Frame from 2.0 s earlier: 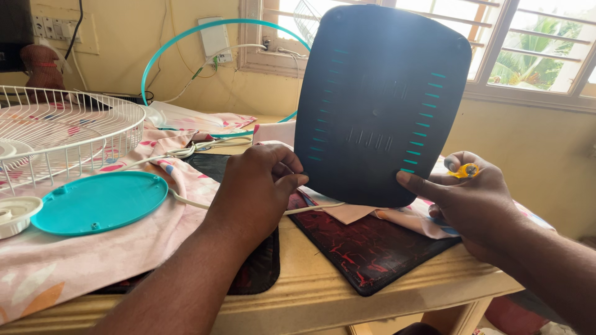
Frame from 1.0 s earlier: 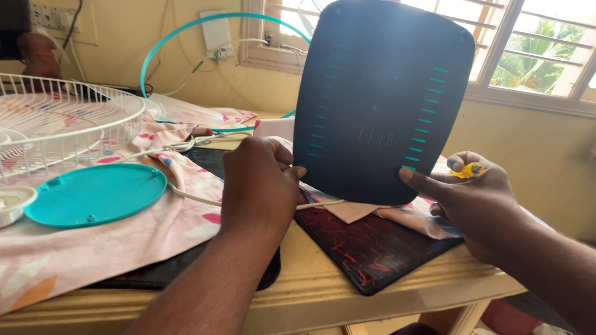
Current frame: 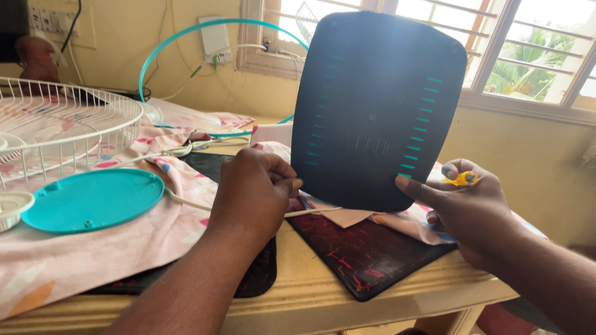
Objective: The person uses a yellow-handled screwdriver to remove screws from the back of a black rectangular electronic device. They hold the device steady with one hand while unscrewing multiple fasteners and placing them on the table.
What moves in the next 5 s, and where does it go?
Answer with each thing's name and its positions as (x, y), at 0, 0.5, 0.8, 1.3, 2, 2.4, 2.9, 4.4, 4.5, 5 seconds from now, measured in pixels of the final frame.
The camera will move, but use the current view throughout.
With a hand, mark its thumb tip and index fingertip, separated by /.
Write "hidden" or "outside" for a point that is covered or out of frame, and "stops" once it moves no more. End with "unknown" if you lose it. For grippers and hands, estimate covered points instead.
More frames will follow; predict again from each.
black fan base with teal vents: (376, 112) (374, 116) (374, 116) (370, 116) (379, 98) (377, 86) (377, 81) (382, 89) stops
yellow-handled screwdriver: (464, 179) (462, 181) (462, 181) (465, 180) (470, 168) (475, 147) (477, 143) (470, 140) (480, 141) (440, 112)
left hand: (296, 182)/(294, 183) (297, 184)/(296, 181) (297, 181)/(295, 183) (298, 183)/(296, 175) (308, 156)/(306, 154) (309, 140)/(312, 130) (318, 139)/(315, 127) (322, 146)/(315, 136) stops
right hand: (405, 181)/(423, 178) (403, 184)/(422, 181) (401, 180)/(419, 179) (403, 183)/(422, 182) (412, 166)/(444, 167) (415, 145)/(451, 147) (416, 145)/(448, 143) (432, 119)/(421, 146) (456, 115)/(430, 140) (467, 109)/(442, 111)

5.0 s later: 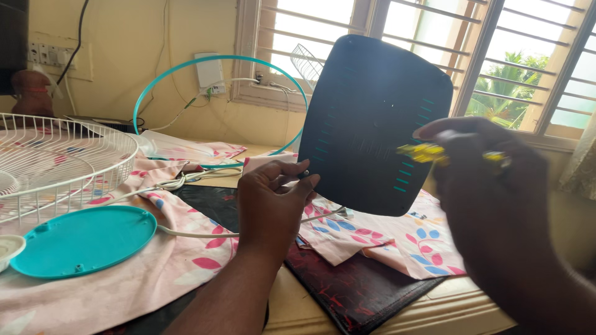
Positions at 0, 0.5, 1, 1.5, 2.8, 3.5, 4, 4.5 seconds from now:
yellow-handled screwdriver: (430, 153) (357, 182) (349, 184) (353, 175) (340, 180) stops
right hand: (455, 151)/(432, 151) (353, 185)/(371, 188) (338, 186)/(358, 187) (322, 165)/(349, 181) (332, 191)/(339, 174) (340, 193)/(352, 189) (342, 186)/(355, 190) (343, 180)/(359, 198)

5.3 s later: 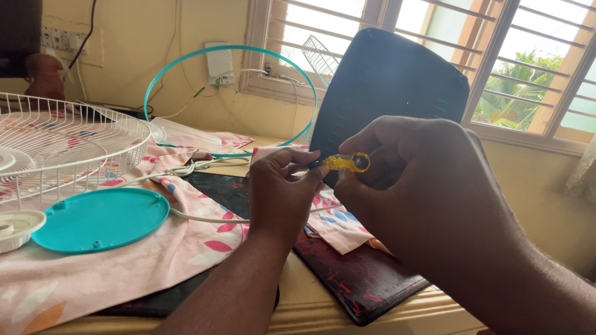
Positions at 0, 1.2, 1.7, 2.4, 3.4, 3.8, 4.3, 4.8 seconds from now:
yellow-handled screwdriver: (343, 163) (351, 158) (343, 155) (350, 144) (349, 148) (350, 163) (347, 158) (346, 164)
right hand: (341, 180)/(350, 170) (352, 136)/(364, 150) (354, 150)/(390, 195) (342, 159)/(344, 138) (353, 152)/(381, 175) (353, 145)/(363, 162) (341, 176)/(351, 164) (355, 141)/(398, 197)

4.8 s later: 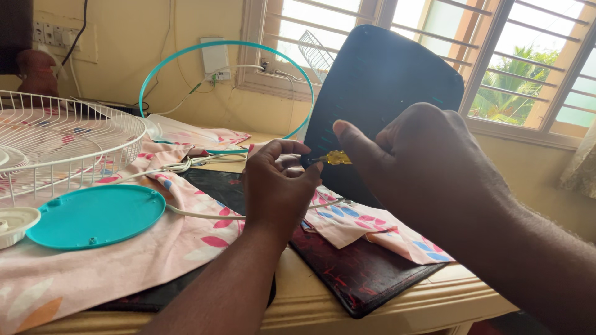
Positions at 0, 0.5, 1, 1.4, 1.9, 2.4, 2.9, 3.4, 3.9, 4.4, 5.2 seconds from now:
black fan base with teal vents: (382, 108) (381, 103) (380, 109) (379, 104) (380, 109) (380, 110) (387, 120) (385, 123) stops
yellow-handled screwdriver: (339, 157) (345, 149) (337, 153) (342, 156) (331, 163) (349, 166) (352, 177) (349, 170) (343, 163) (351, 154) (348, 162)
small metal screw: (310, 160) (309, 160) (308, 160) (309, 161) (309, 162) (310, 162) (315, 174) (316, 173) (311, 168) (310, 158) (318, 159)
left hand: (320, 165)/(306, 151) (320, 165)/(306, 150) (319, 165)/(306, 151) (319, 165)/(307, 151) (318, 167)/(306, 151) (318, 167)/(306, 152) (326, 181)/(293, 149) (332, 194)/(316, 172) (330, 186)/(309, 164) (327, 178)/(316, 157) (325, 181)/(318, 170)
right hand: (347, 134)/(391, 190) (343, 156)/(352, 163) (348, 132)/(392, 184) (335, 173)/(344, 165) (342, 166)/(379, 196) (356, 148)/(367, 167) (359, 185)/(369, 195) (352, 134)/(393, 201) (361, 154)/(372, 160) (366, 160)/(364, 156) (342, 171)/(347, 155)

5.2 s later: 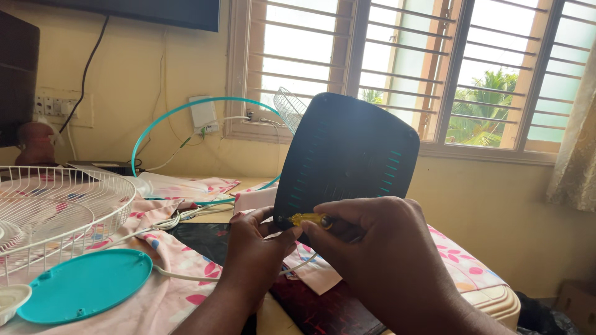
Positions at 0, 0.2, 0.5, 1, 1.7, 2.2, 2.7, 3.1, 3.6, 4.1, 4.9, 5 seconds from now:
yellow-handled screwdriver: (308, 220) (311, 220) (312, 224) (309, 223) (287, 226) (294, 231) (303, 246) (312, 231) (296, 232) (296, 232) (293, 231) (288, 229)
right hand: (302, 230)/(309, 212) (312, 237)/(319, 221) (314, 236)/(324, 217) (315, 241)/(319, 222) (291, 224)/(333, 261) (300, 231)/(308, 258) (295, 217)/(287, 246) (310, 228)/(302, 238) (304, 241)/(313, 269) (300, 237)/(314, 270) (298, 244)/(328, 269) (292, 237)/(310, 268)

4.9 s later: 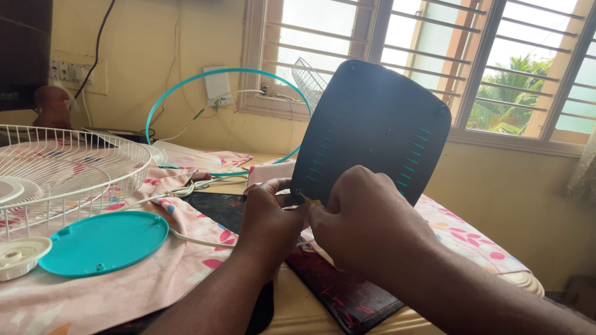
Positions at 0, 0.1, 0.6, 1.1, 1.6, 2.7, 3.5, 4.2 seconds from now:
yellow-handled screwdriver: (312, 203) (307, 201) (321, 202) (339, 218) (328, 205) (318, 206) (322, 207) (332, 205)
right hand: (317, 216)/(347, 243) (310, 209)/(329, 241) (341, 202)/(327, 208) (340, 231)/(358, 239) (321, 219)/(340, 215) (307, 217)/(333, 217) (334, 211)/(319, 215) (320, 214)/(337, 216)

